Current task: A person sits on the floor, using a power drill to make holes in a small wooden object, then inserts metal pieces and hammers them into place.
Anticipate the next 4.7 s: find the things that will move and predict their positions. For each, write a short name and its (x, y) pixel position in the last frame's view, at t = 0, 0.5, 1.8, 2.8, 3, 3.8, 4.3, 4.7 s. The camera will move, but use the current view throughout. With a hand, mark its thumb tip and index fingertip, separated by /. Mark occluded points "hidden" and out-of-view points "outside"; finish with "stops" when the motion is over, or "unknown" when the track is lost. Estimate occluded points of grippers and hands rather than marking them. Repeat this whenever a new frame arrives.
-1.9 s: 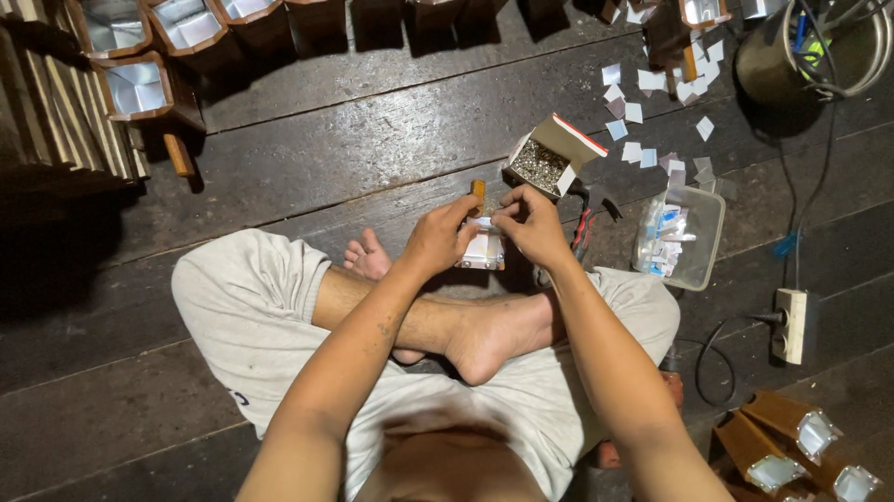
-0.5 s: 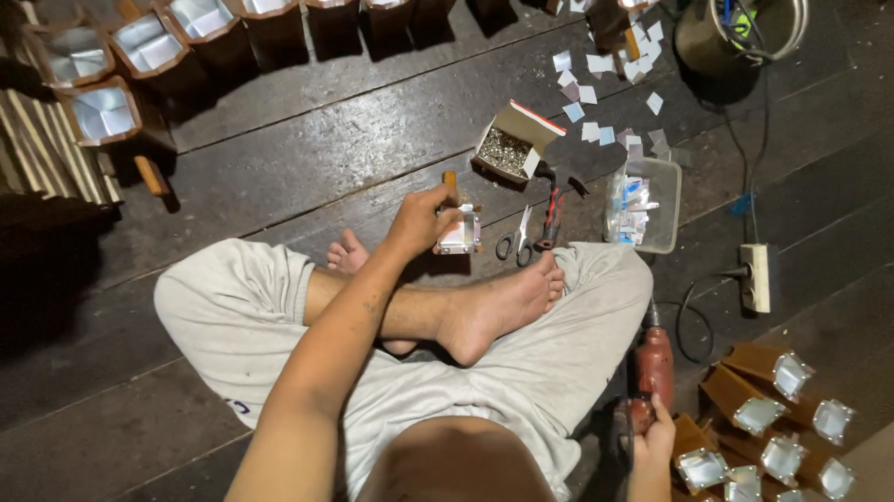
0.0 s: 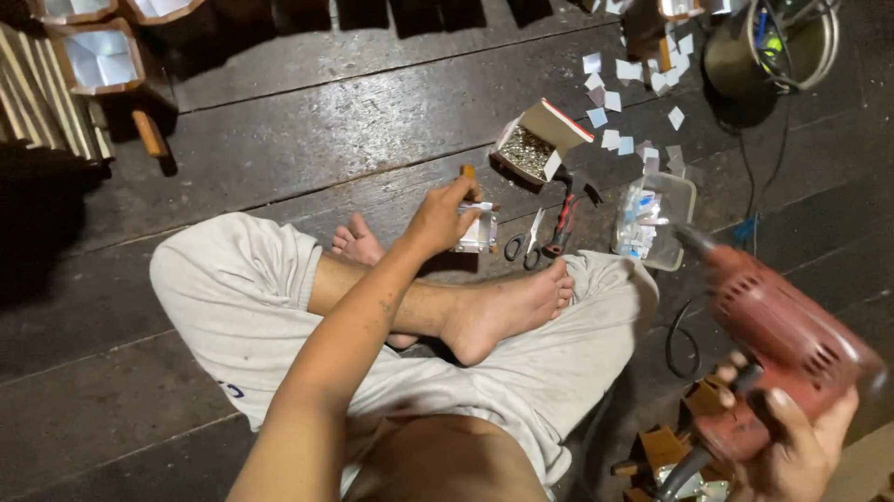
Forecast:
red power drill: (775, 332) (576, 220) (551, 214) (528, 211) (524, 211) (527, 221) (551, 225) (542, 220)
left hand: (477, 214)/(478, 202) (480, 214)/(478, 201) (479, 214)/(475, 206) (476, 212)/(470, 205) (475, 212)/(468, 205) (475, 211)/(469, 207) (474, 212)/(463, 203) (468, 213)/(456, 198)
right hand: (770, 390)/(828, 350) (617, 272)/(653, 197) (598, 272)/(631, 194) (579, 272)/(600, 194) (576, 270)/(598, 191) (573, 272)/(596, 196) (600, 284)/(635, 202) (583, 273)/(617, 199)

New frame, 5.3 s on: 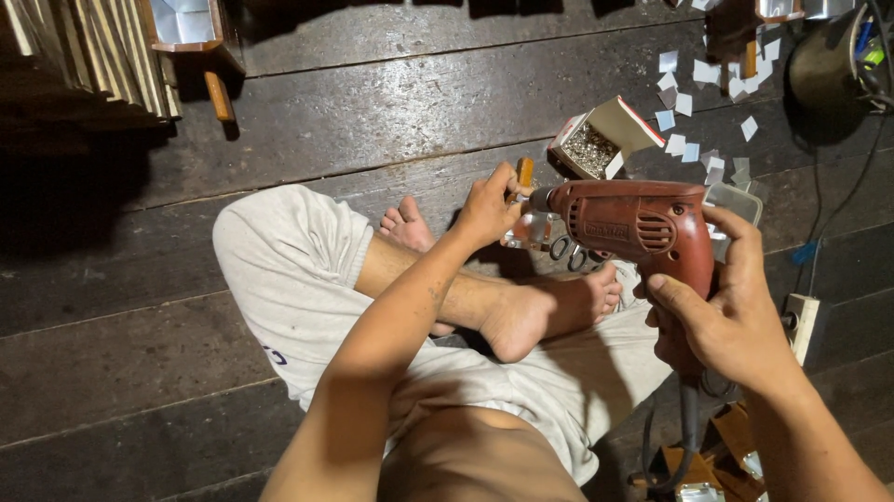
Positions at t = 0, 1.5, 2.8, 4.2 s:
red power drill: (637, 226) (625, 229) (788, 431) (692, 407)
right hand: (655, 284)/(701, 211) (642, 286)/(683, 221) (798, 483)/(789, 441) (582, 150)/(578, 143)

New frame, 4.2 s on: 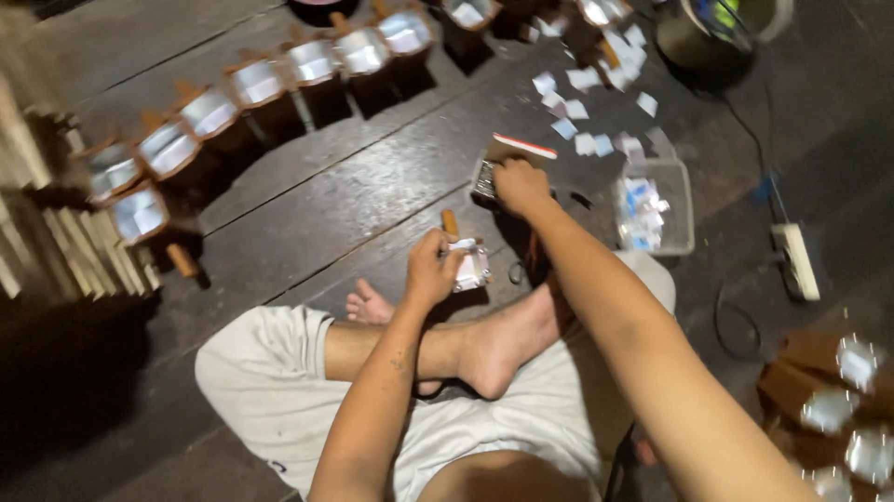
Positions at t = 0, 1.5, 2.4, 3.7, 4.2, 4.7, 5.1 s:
hammer with red and black handle: (535, 248) (535, 248) (535, 248) (533, 266) (488, 260) (488, 259) (488, 251)
right hand: (502, 181)/(498, 176) (484, 230)/(482, 222) (467, 237)/(469, 237) (523, 287)/(540, 247) (500, 287)/(500, 253) stops

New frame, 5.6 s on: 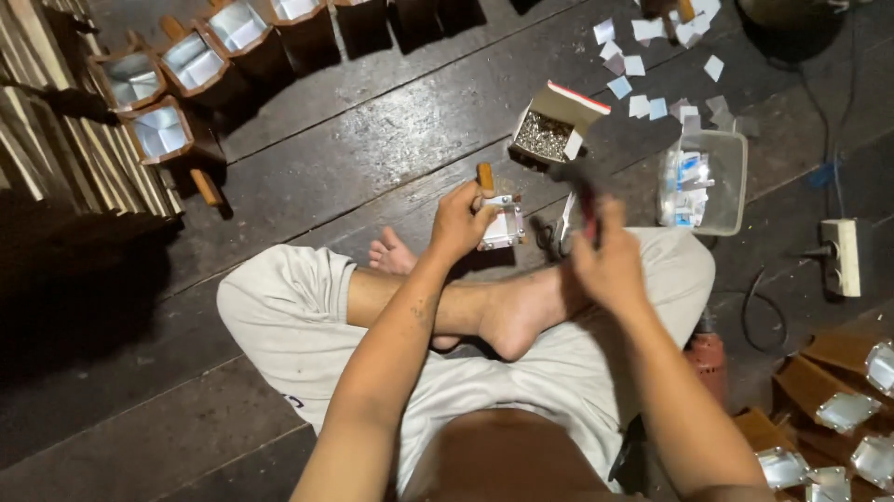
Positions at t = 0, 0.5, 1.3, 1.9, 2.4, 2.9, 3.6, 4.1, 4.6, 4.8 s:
hammer with red and black handle: (587, 209) (603, 160) (620, 188) (620, 188) (611, 190) (556, 215) (508, 218) (531, 213) (608, 186) (588, 193)
left hand: (495, 206)/(477, 205) (483, 207)/(478, 199) (483, 206)/(467, 197) (481, 204)/(465, 198) (483, 206)/(465, 201) (483, 207)/(466, 203) (479, 206)/(465, 203) (481, 207)/(465, 201) (481, 206)/(482, 192) (497, 207)/(504, 197)
right hand: (575, 231)/(592, 197) (598, 167)/(603, 145) (533, 153)/(525, 132) (488, 197)/(487, 167) (604, 195)/(629, 186) (542, 246)/(565, 214) (508, 247)/(521, 228) (526, 244)/(549, 220) (582, 180)/(601, 171) (600, 181)/(609, 174)

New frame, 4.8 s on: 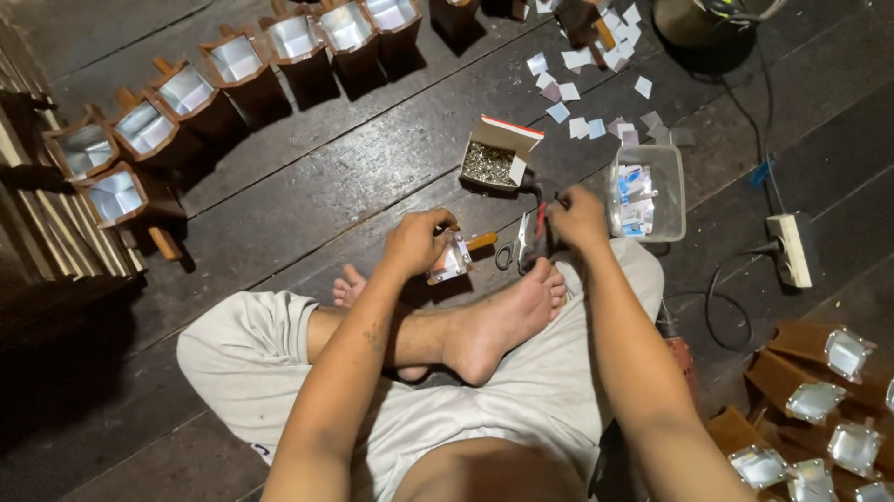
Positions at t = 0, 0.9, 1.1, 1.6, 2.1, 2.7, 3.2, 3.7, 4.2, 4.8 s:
red power drill: (680, 368) (680, 368) (680, 368) (680, 368) (680, 368) (680, 368) (680, 368) (680, 368) (672, 382) (719, 370)
small folded metal strip: hidden (608, 185) (494, 218) (439, 226) (439, 232) (441, 232) (450, 234) stops
left hand: (450, 240)/(456, 229) (428, 243)/(429, 226) (428, 244)/(431, 222) (434, 240)/(434, 220) (435, 237)/(434, 227) (438, 240)/(440, 217) (444, 239)/(442, 217) (445, 238)/(446, 218) (448, 239)/(446, 220) (447, 238)/(443, 226)
right hand: (550, 205)/(559, 198) (608, 193)/(606, 186) (493, 218)/(488, 214) (450, 227)/(445, 220) (447, 229)/(445, 224) (452, 238)/(452, 227) (456, 240)/(455, 229) (521, 245)/(538, 236) (663, 395)/(699, 412) (731, 403)/(737, 377)

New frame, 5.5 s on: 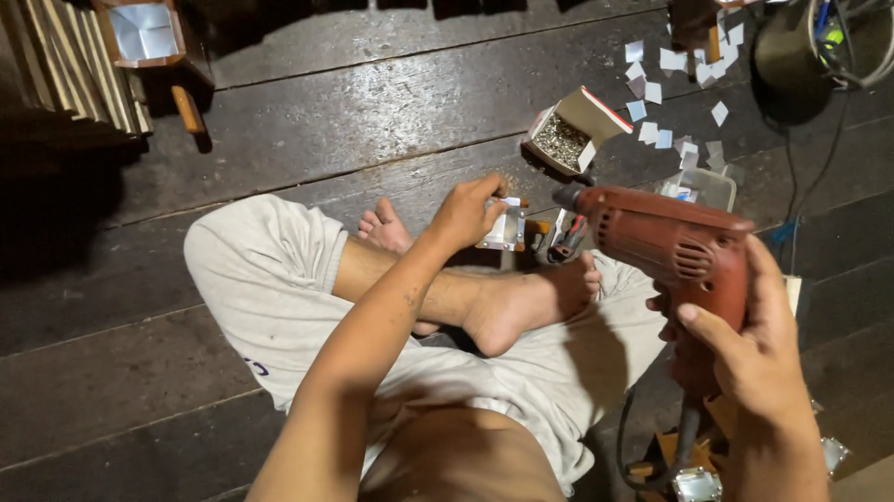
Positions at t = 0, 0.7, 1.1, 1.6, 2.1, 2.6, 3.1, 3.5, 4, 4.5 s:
red power drill: (673, 251) (614, 219) (612, 218) (603, 218) (585, 206) (572, 211) (589, 213) (574, 214) (570, 213) (563, 212)
small folded metal strip: (510, 202) (507, 201) (509, 201) (507, 200) (506, 200) (502, 200) (495, 199) stops
right hand: (691, 312)/(743, 235) (650, 278)/(685, 200) (648, 280)/(685, 201) (643, 277)/(677, 199) (627, 265)/(651, 186) (617, 265)/(636, 185) (634, 273)/(668, 187) (615, 269)/(643, 194) (615, 267)/(640, 190) (607, 262)/(630, 187)

